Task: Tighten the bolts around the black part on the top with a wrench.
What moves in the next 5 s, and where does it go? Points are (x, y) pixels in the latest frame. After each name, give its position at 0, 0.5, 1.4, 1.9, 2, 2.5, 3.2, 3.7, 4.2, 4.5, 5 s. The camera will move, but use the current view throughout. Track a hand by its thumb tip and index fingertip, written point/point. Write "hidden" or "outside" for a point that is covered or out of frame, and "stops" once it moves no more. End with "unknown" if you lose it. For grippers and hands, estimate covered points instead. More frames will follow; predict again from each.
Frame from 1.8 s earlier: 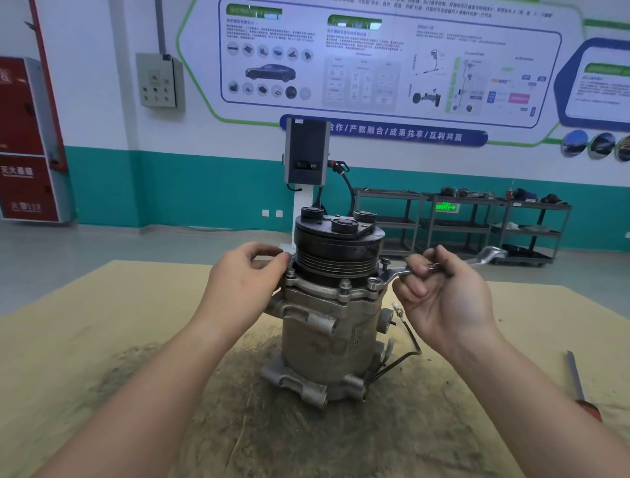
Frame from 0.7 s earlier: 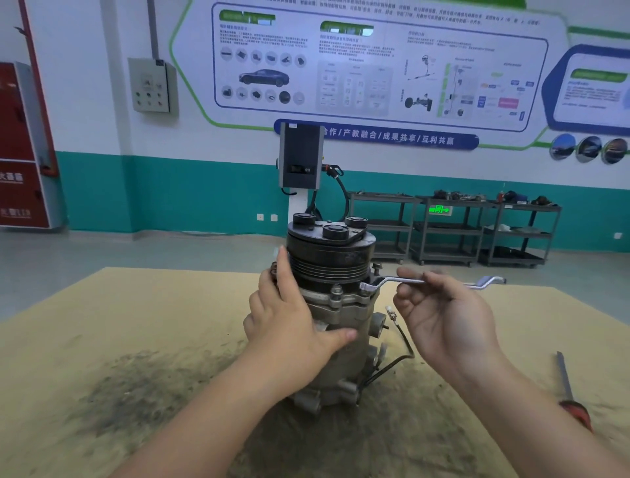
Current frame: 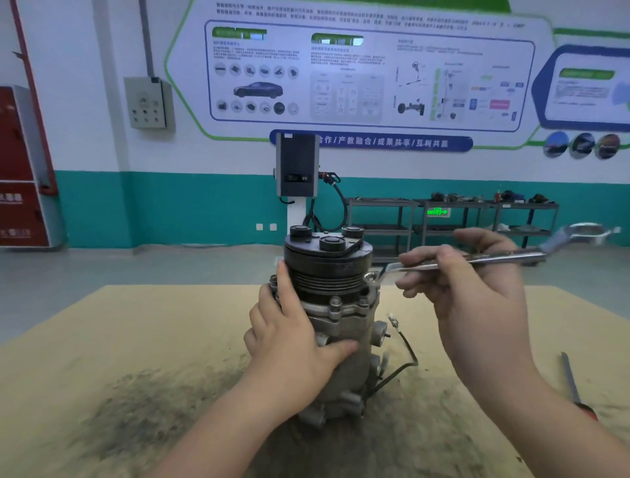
silver offset ring wrench: (477, 260) (436, 282) (440, 283) (429, 283) (432, 287) (441, 337) (429, 284) (456, 308) (466, 297) (445, 281) (458, 308)
left hand: (356, 330)/(275, 254) (348, 333)/(272, 246) (338, 344)/(275, 248) (340, 345)/(279, 250) (340, 344)/(280, 250) (344, 347)/(278, 251) (345, 347)/(281, 250) (355, 344)/(279, 251) (355, 347)/(280, 251) (355, 346)/(282, 251) (355, 342)/(279, 250)
right hand: (444, 244)/(459, 238) (417, 274)/(427, 271) (415, 278)/(424, 268) (410, 277)/(416, 267) (413, 279)/(420, 272) (374, 294)/(373, 290) (413, 269)/(414, 270) (425, 278)/(427, 282) (422, 274)/(427, 267) (426, 279)/(433, 266) (433, 290)/(434, 288)

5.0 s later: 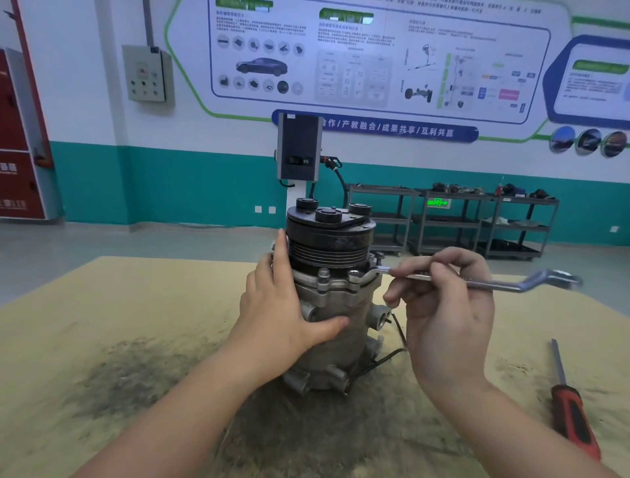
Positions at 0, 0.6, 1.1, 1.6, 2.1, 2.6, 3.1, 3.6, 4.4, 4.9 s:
silver offset ring wrench: (456, 283) (469, 267) (448, 269) (425, 260) (351, 329) (448, 258) (452, 286) (446, 279) (436, 248) (440, 256)
metal compressor with black pulley: (327, 297) (325, 298) (326, 297) (325, 298) (325, 298) (326, 297) (326, 296) (326, 296) (307, 293) (306, 295)
left hand: (350, 316)/(278, 222) (350, 319)/(279, 224) (349, 318)/(280, 222) (349, 316)/(281, 222) (337, 310)/(279, 223) (342, 310)/(283, 225) (342, 306)/(288, 225) (340, 306)/(278, 226) (289, 255)/(262, 224) (314, 269)/(290, 236)
right hand: (431, 265)/(433, 263) (429, 242)/(440, 231) (424, 261)/(436, 248) (411, 255)/(415, 249) (326, 301)/(329, 299) (420, 257)/(427, 234) (451, 256)/(434, 262) (407, 249)/(384, 253) (423, 239)/(424, 233) (434, 234)/(423, 240)

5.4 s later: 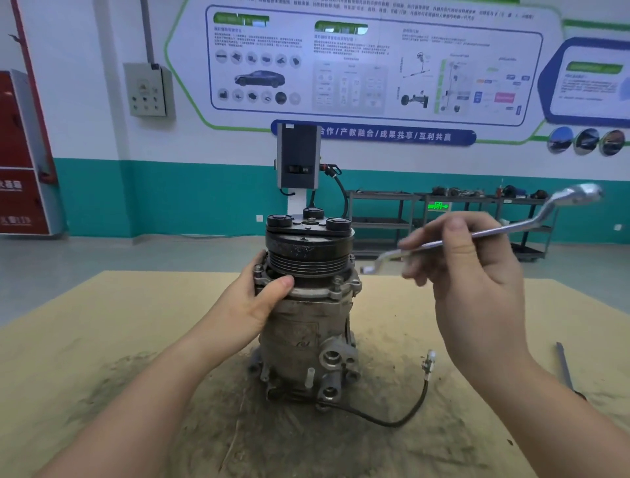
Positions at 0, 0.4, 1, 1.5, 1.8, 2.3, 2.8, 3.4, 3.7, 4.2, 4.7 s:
silver offset ring wrench: (472, 236) (375, 271) (379, 266) (383, 282) (381, 283) (386, 282) (388, 282) (435, 259) (428, 267) (365, 356) (448, 244)
left hand: (292, 275)/(287, 250) (306, 277)/(284, 246) (308, 293)/(305, 254) (271, 281)/(263, 281) (271, 276)/(265, 276) (268, 273)/(265, 277) (280, 274)/(267, 276) (298, 276)/(273, 240) (318, 309)/(278, 242) (321, 307)/(282, 244) (318, 299)/(272, 241)
right hand: (452, 218)/(431, 235) (326, 273)/(337, 285) (330, 275)/(362, 287) (332, 279)/(349, 289) (343, 276)/(347, 289) (334, 274)/(355, 290) (340, 262)/(359, 289) (456, 212)/(431, 249) (441, 224)/(408, 257) (301, 325)/(319, 313) (437, 219)/(429, 229)

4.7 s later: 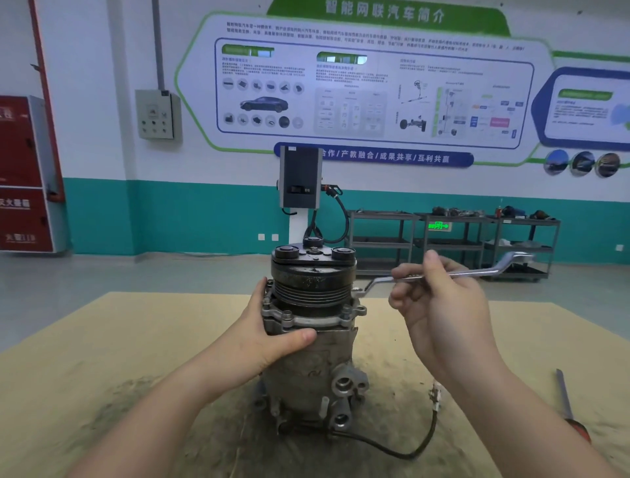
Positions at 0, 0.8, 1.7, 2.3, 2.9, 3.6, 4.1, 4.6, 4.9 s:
silver offset ring wrench: (441, 275) (331, 354) (437, 314) (439, 279) (436, 311) (432, 297) (423, 298) (409, 289) (431, 291)
left hand: (318, 327)/(274, 267) (322, 341)/(290, 275) (318, 327)/(284, 271) (317, 328)/(279, 268) (317, 330)/(289, 276) (318, 330)/(278, 268) (316, 332)/(264, 261) (315, 333)/(274, 268) (315, 334)/(273, 267)
right hand: (431, 251)/(423, 260) (316, 329)/(323, 321) (416, 287)/(407, 287) (420, 269)/(422, 262) (425, 286)/(416, 293) (409, 267)/(401, 279) (402, 263)/(392, 283) (399, 276)/(398, 277) (423, 271)/(416, 281)

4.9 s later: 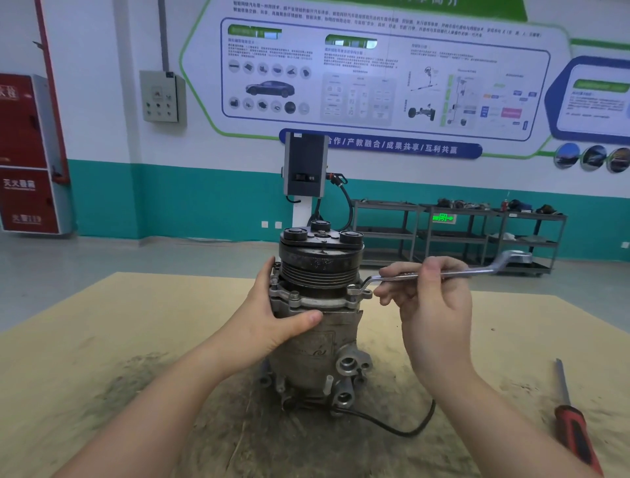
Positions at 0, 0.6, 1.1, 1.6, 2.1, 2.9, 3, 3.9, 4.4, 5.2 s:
silver offset ring wrench: (438, 275) (456, 255) (425, 281) (323, 329) (422, 281) (396, 328) (358, 333) (434, 279) (390, 313) (444, 290)
left hand: (321, 314)/(280, 250) (321, 314)/(279, 250) (319, 316)/(283, 251) (327, 326)/(300, 260) (320, 318)/(286, 254) (322, 315)/(285, 252) (323, 320)/(288, 255) (321, 314)/(285, 252) (326, 318)/(293, 255) (318, 315)/(286, 253)
right hand: (430, 255)/(423, 265) (440, 238)/(426, 243) (426, 263)/(418, 269) (320, 304)/(327, 302) (412, 269)/(409, 265) (363, 301)/(358, 294) (332, 311)/(348, 298) (422, 262)/(418, 267) (342, 292)/(333, 292) (445, 266)/(435, 267)

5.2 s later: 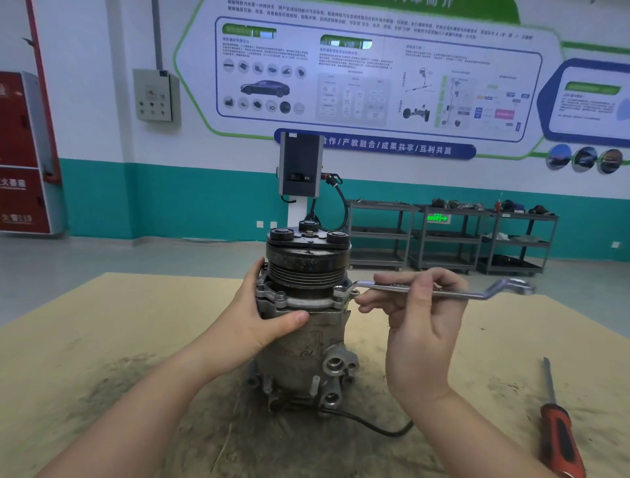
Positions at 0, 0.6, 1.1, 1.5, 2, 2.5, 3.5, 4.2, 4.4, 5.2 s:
silver offset ring wrench: (428, 291) (354, 300) (415, 280) (392, 318) (443, 259) (406, 285) (427, 274) (431, 293) (360, 346) (381, 293)
left hand: (305, 315)/(274, 253) (314, 318)/(282, 257) (304, 316)/(275, 255) (308, 318)/(275, 252) (303, 318)/(274, 254) (309, 314)/(273, 250) (306, 316)/(273, 252) (308, 317)/(276, 255) (310, 320)/(278, 253) (268, 285)/(264, 288)
right hand: (430, 266)/(420, 268) (328, 284)/(321, 285) (405, 271)/(401, 266) (357, 292)/(340, 294) (430, 239)/(421, 246) (401, 273)/(395, 274) (421, 256)/(419, 257) (410, 265)/(401, 269) (335, 309)/(328, 315) (337, 290)/(339, 296)

